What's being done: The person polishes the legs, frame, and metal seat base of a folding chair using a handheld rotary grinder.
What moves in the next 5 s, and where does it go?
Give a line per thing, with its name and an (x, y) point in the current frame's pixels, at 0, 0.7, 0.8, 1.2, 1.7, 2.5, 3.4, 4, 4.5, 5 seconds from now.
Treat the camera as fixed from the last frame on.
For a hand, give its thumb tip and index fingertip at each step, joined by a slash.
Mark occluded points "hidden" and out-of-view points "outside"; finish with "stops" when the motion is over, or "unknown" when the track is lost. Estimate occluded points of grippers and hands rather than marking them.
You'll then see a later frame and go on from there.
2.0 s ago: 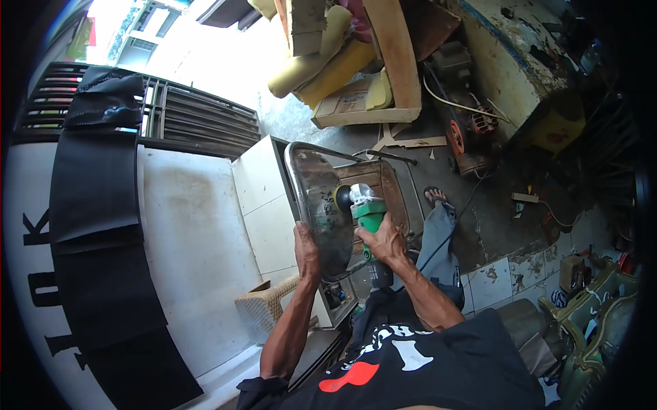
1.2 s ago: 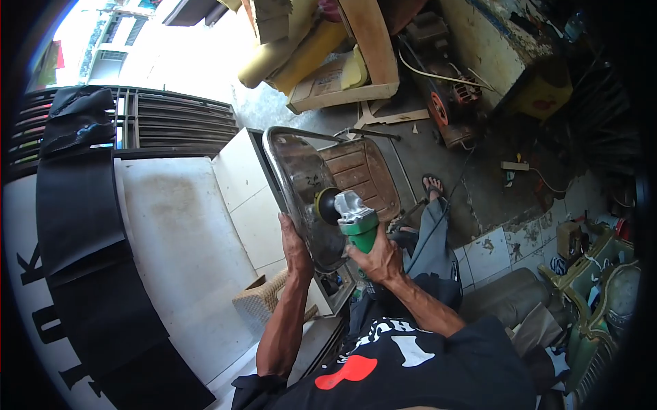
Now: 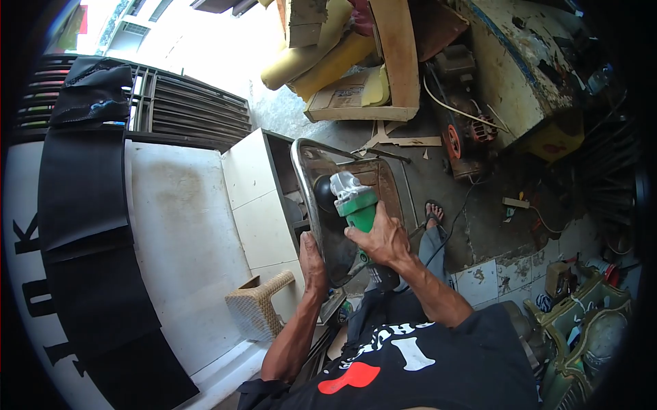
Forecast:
metal folding chair: (337, 215) (335, 203) (337, 207) (341, 218) (335, 213) (338, 206) (343, 191) (328, 189) (316, 212) (312, 224)
green angle grinder: (361, 211) (350, 168) (358, 186) (366, 209) (347, 185) (349, 186) (331, 123) (342, 218) (331, 261) (318, 276)
left hand: (302, 234)/(325, 233) (304, 236)/(319, 245) (303, 237)/(320, 245) (289, 238)/(319, 229) (287, 240)/(317, 230) (280, 240)/(310, 237) (284, 243)/(311, 239) (268, 261)/(308, 248) (255, 260)/(295, 247) (265, 261)/(301, 249)
right hand: (350, 229)/(376, 208) (343, 184)/(362, 165) (348, 202)/(367, 181) (356, 223)/(374, 200) (340, 201)/(358, 174) (342, 194)/(346, 179) (328, 134)/(336, 126) (357, 231)/(350, 198) (342, 266)/(333, 238) (338, 287)/(325, 257)

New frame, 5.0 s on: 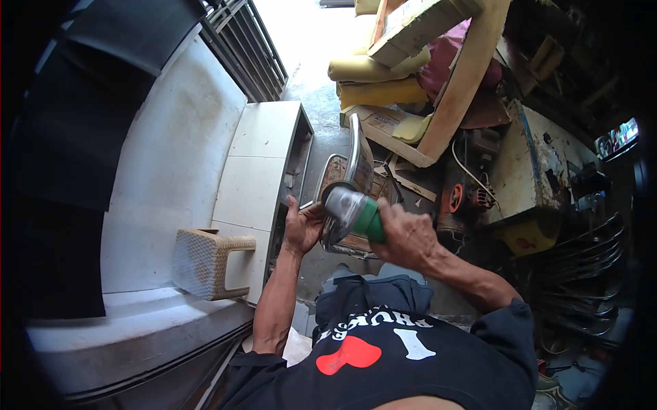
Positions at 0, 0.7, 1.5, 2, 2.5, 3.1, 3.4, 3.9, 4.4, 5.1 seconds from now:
metal folding chair: (357, 182) (339, 208) (338, 211) (345, 207) (316, 209) (357, 244) (374, 255) (370, 256) (372, 258) (379, 254)
green angle grinder: (366, 218) (362, 168) (357, 146) (420, 165) (424, 272) (424, 290) (424, 309) (374, 313) (370, 316) (409, 327)
left hand: (286, 196)/(331, 200) (282, 209)/(324, 201) (304, 234)/(340, 225) (322, 198)/(327, 198) (296, 175)/(291, 180) (329, 287)/(346, 282) (355, 309)/(380, 308) (361, 318)/(377, 312) (370, 321)/(382, 321) (368, 313)/(380, 311)
right hand: (379, 237)/(387, 201) (377, 192)/(387, 164) (367, 174)/(379, 140) (412, 190)/(431, 171) (414, 281)/(426, 273) (412, 300)/(429, 290) (417, 320)/(435, 309) (376, 327)/(387, 306) (372, 331)/(383, 310) (406, 337)/(424, 322)

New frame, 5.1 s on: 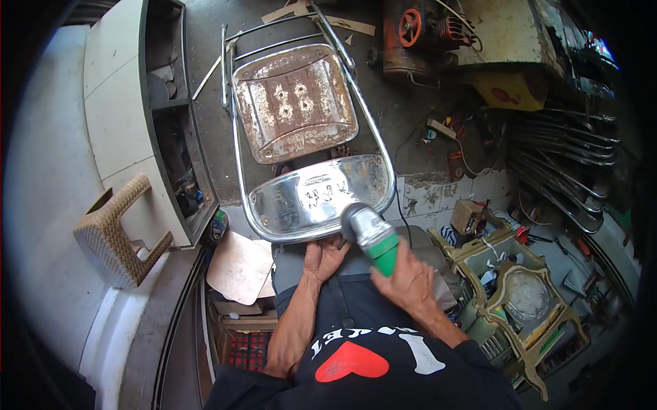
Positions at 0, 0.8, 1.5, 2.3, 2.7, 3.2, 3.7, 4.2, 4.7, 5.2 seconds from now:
metal folding chair: (303, 128) (294, 115) (268, 119) (241, 103) (248, 100) (278, 101) (295, 99) (299, 93) (303, 85) (314, 67)
green angle grinder: (381, 249) (360, 259) (375, 240) (328, 244) (285, 233) (449, 158) (434, 137) (450, 180) (449, 196) (430, 205)
left hand: (313, 226)/(329, 217) (309, 211)/(331, 205) (306, 205)/(326, 196) (292, 188)/(322, 178) (295, 187)/(324, 176) (291, 208)/(315, 197) (294, 216)/(315, 202) (282, 210)/(301, 188) (270, 192)/(291, 175) (248, 172)/(277, 145)
right hand: (379, 268)/(403, 236) (355, 290)/(389, 245) (355, 274)/(396, 238) (319, 281)/(367, 246) (291, 280)/(336, 230) (451, 188)/(472, 160) (448, 159)/(454, 134) (449, 211)/(462, 176) (439, 228)/(462, 196) (416, 228)/(453, 196)

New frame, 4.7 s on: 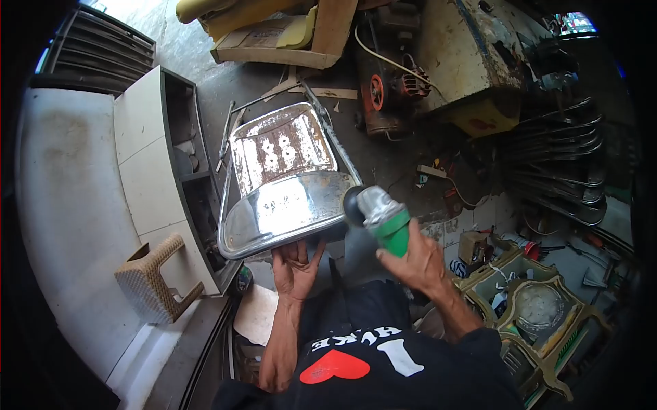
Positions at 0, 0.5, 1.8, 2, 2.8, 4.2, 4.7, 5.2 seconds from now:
metal folding chair: (284, 169) (285, 159) (274, 154) (266, 160) (269, 177) (266, 179) (277, 169) (278, 165)
green angle grinder: (390, 230) (375, 239) (381, 148) (362, 147) (328, 156) (314, 131) (342, 138) (359, 150)
left hand: (272, 242)/(283, 230) (254, 230)/(269, 213) (253, 245)/(266, 234) (257, 253)/(269, 242) (280, 267)/(285, 259) (286, 271)/(290, 260) (280, 273)/(282, 267) (274, 268)/(274, 259)
right hand: (382, 254)/(404, 227) (365, 256)/(396, 229) (394, 160)/(392, 141) (374, 155)/(372, 136) (342, 150)/(330, 134) (325, 138)/(324, 120) (350, 143)/(351, 128) (361, 153)/(364, 141)

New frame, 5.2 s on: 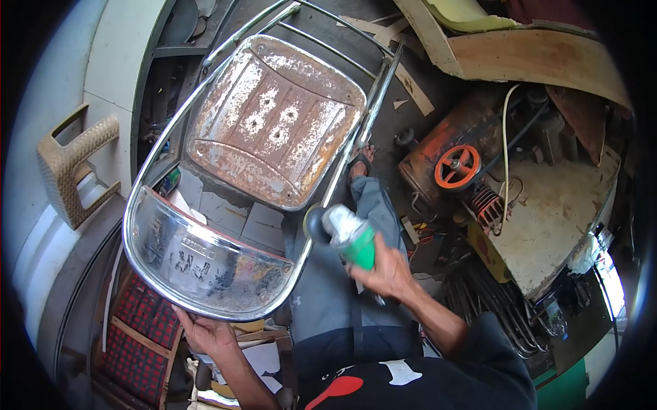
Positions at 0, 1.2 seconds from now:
green angle grinder: (357, 244) (358, 200)
right hand: (354, 259)/(374, 233) (360, 229)/(380, 206)

